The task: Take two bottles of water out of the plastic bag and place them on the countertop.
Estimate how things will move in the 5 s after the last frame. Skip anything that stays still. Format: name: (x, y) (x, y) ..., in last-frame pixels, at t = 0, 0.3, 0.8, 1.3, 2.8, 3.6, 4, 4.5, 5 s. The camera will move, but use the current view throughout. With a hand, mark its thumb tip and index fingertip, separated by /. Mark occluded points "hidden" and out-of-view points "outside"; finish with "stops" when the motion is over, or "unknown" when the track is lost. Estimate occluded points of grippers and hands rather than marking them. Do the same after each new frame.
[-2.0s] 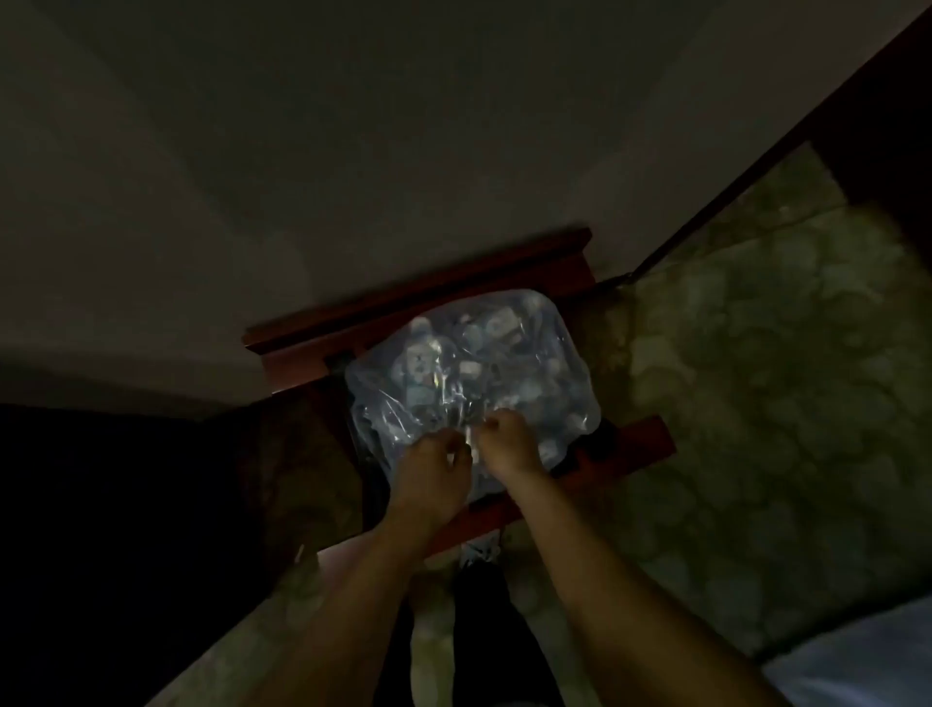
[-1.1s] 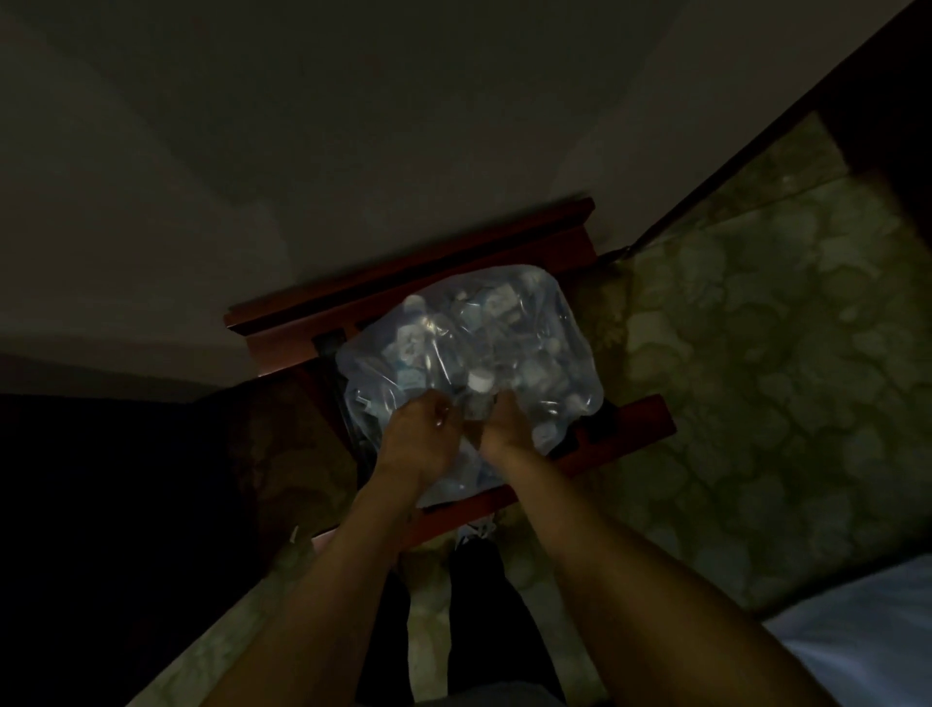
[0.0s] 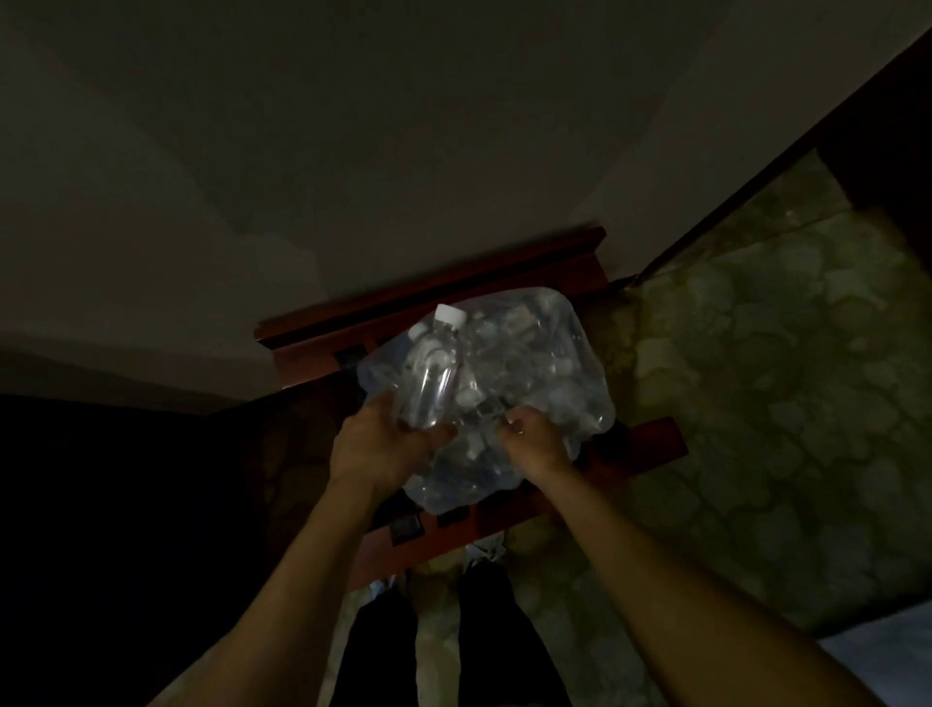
clear water bottle with white cap: (428, 382) (411, 402) (407, 407) (413, 415) hidden hidden hidden hidden hidden
clear water bottle with white cap: hidden hidden (476, 422) (480, 401) hidden hidden hidden hidden hidden
clear plastic bag of water bottles: (492, 391) (487, 391) (471, 380) stops
left hand: (453, 421)/(420, 406) (438, 442)/(407, 430) (432, 446)/(407, 432) (441, 458)/(412, 435) unknown
right hand: (498, 425)/(498, 427) (471, 419)/(486, 392) (462, 414)/(466, 404) (467, 411)/(476, 414) unknown

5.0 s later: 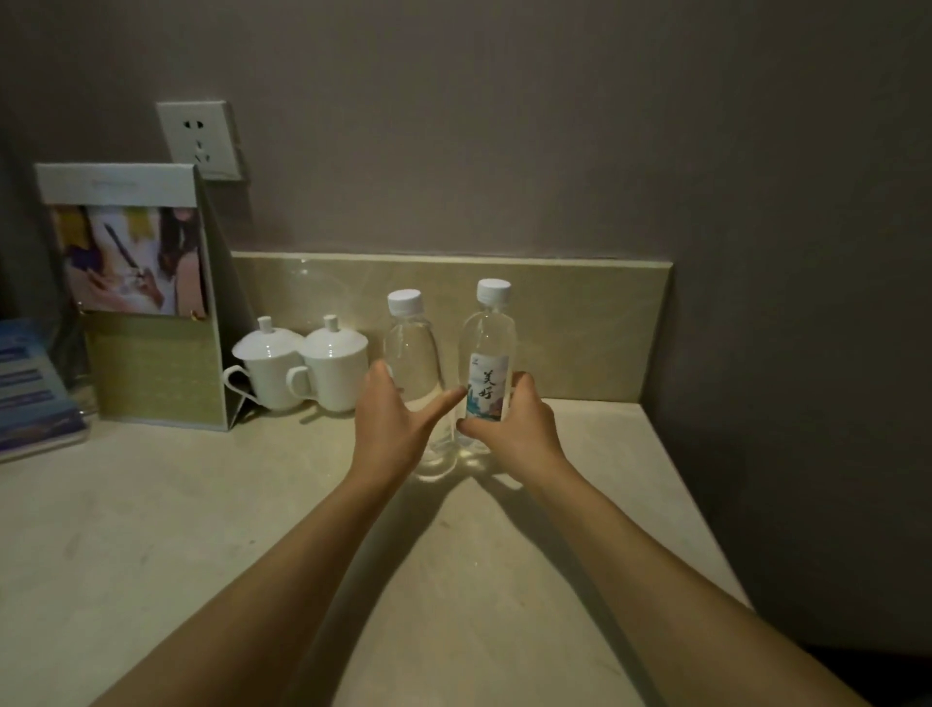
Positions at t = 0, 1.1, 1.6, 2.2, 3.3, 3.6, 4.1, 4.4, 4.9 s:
clear water bottle with white cap: (415, 376) (407, 369) (396, 362) (378, 355) (377, 339) stops
clear water bottle with white cap: (486, 367) (457, 372) (441, 365) (430, 358) (423, 343) stops
left hand: (463, 386)/(411, 374) (437, 409)/(407, 386) (420, 411)/(396, 399) (400, 406)/(376, 399) (392, 388)/(377, 387) (401, 385)/(383, 389) (398, 383)/(384, 386) stops
right hand: (455, 423)/(495, 388) (444, 424)/(477, 386) (426, 414)/(460, 379) (424, 405)/(457, 388) (419, 388)/(447, 371) stops

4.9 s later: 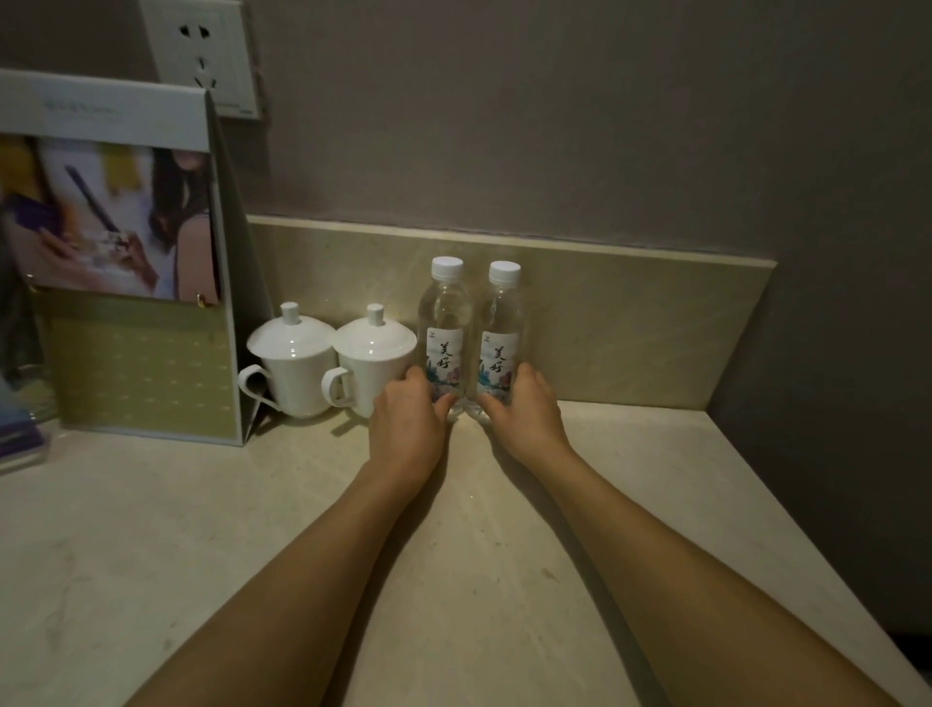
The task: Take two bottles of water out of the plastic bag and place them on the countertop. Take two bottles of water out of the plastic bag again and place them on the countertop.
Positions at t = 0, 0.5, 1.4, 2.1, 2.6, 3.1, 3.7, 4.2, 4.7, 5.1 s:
clear water bottle with white cap: (444, 341) (443, 341) (485, 367) hidden hidden hidden hidden hidden hidden hidden
clear water bottle with white cap: (498, 344) (496, 343) (539, 371) hidden hidden hidden hidden hidden hidden hidden
left hand: (450, 388)/(434, 387) (450, 388)/(432, 386) (662, 413)/(657, 452) outside outside outside outside outside outside outside
right hand: (482, 391)/(507, 374) (479, 391)/(504, 380) (676, 437)/(672, 464) outside outside outside outside outside outside outside

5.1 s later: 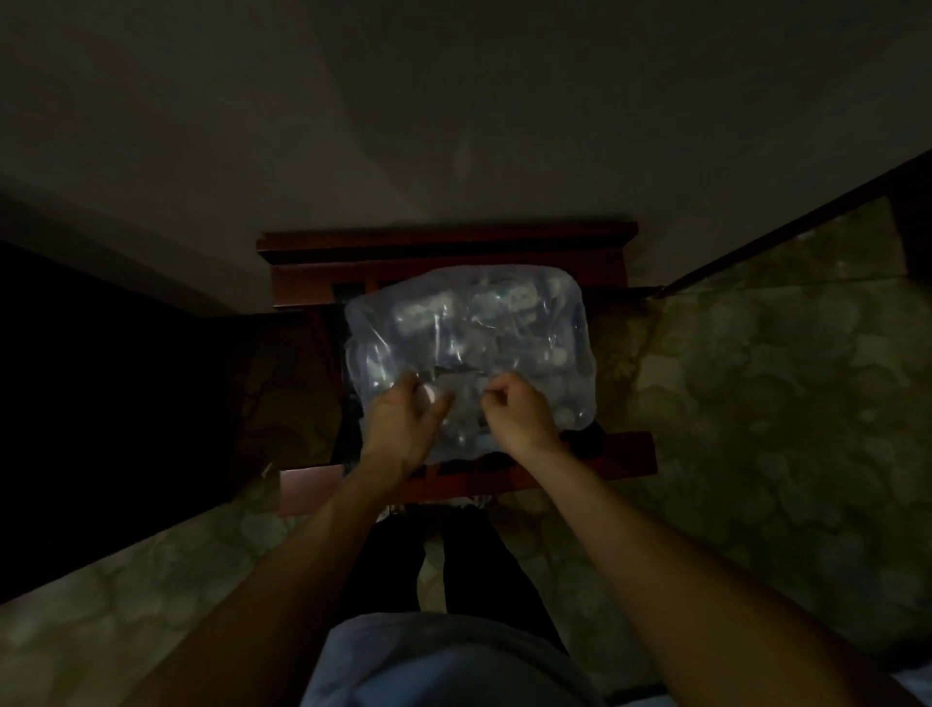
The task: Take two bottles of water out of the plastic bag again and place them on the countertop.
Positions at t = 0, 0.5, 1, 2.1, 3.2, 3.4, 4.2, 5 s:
clear water bottle with white cap: (424, 398) (363, 396) (382, 399) (395, 393) outside hidden hidden hidden
clear water bottle with white cap: hidden hidden hidden (461, 392) outside hidden hidden hidden
clear plastic bag of water bottles: (472, 359) (451, 362) stops
left hand: (446, 388)/(429, 397) (391, 390)/(364, 395) (406, 393)/(375, 392) (417, 382)/(387, 378) unknown
right hand: (486, 389)/(484, 390) (445, 389)/(435, 355) (483, 377)/(478, 339) (456, 412)/(468, 363) (50, 671)/(89, 594) unknown

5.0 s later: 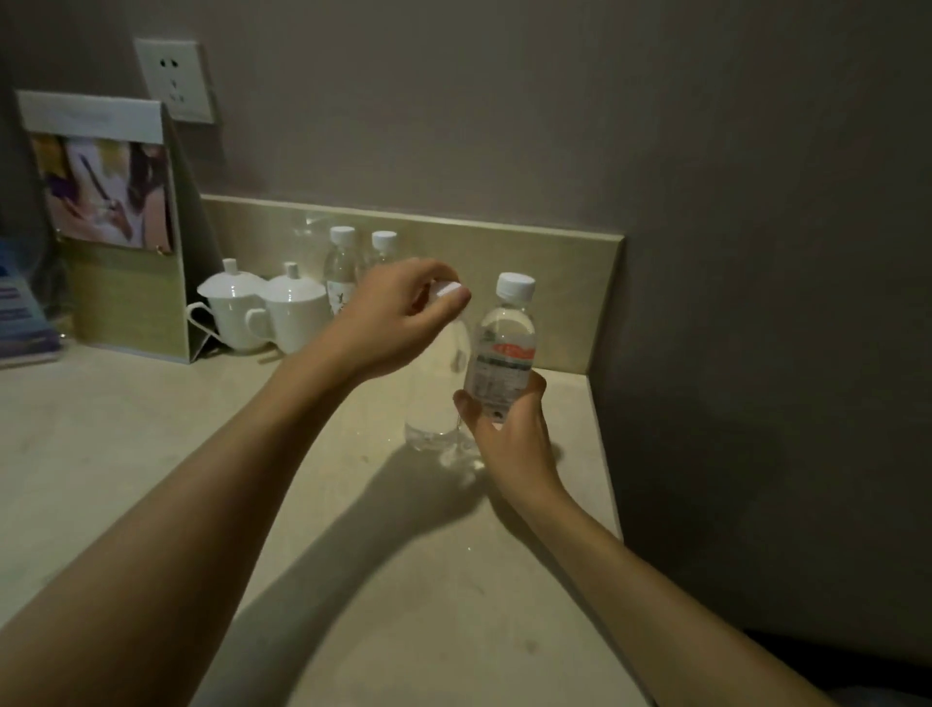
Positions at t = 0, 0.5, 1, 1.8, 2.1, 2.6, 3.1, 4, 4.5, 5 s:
clear water bottle with white cap: (438, 370) (426, 365) (419, 369) (426, 354) (427, 353) (425, 335) (427, 332) (432, 312) (431, 307) (432, 304)
clear water bottle with white cap: (499, 367) (489, 370) (492, 378) (482, 368) (483, 366) (481, 345) (482, 340) (476, 320) (475, 314) (476, 309)
left hand: (471, 286)/(461, 292) (470, 301)/(468, 291) (451, 303)/(478, 270) (435, 408)/(433, 359) (437, 404)/(430, 367) (436, 378)/(429, 350) (434, 378)/(410, 367) (435, 353)/(413, 354) (436, 348)/(415, 356) (435, 344)/(415, 348)
right hand: (455, 393)/(506, 361) (449, 387)/(503, 370) (448, 416)/(517, 376) (432, 412)/(498, 402) (451, 423)/(487, 394) (452, 392)/(487, 371) (455, 388)/(489, 369) (454, 362)/(486, 349) (453, 355)/(484, 345) (453, 351)/(484, 340)

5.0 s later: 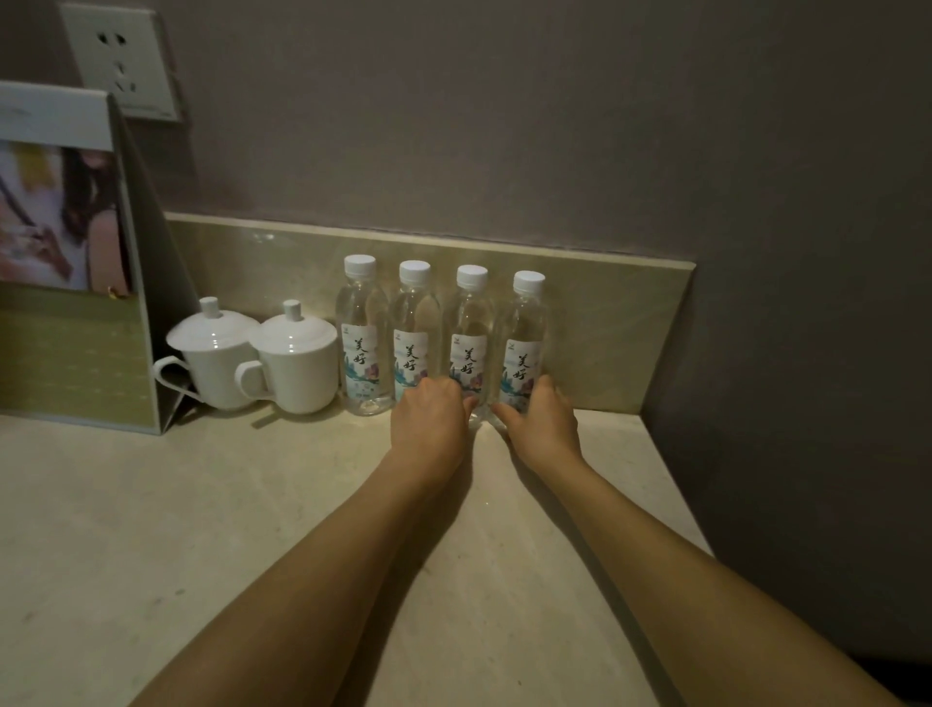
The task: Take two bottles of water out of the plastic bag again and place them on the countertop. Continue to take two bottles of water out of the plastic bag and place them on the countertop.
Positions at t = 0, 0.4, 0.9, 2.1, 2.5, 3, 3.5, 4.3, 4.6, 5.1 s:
left hand: (472, 393)/(444, 397) (472, 394)/(445, 394) (469, 394)/(447, 397) (478, 395)/(448, 399) (475, 400)/(443, 403) (494, 404)/(460, 411) (743, 462)/(717, 509) outside outside outside
right hand: (496, 401)/(527, 384) (497, 401)/(530, 382) (495, 400)/(527, 384) (495, 401)/(526, 384) (496, 400)/(526, 384) (510, 405)/(544, 383) (775, 493)/(762, 498) outside outside outside

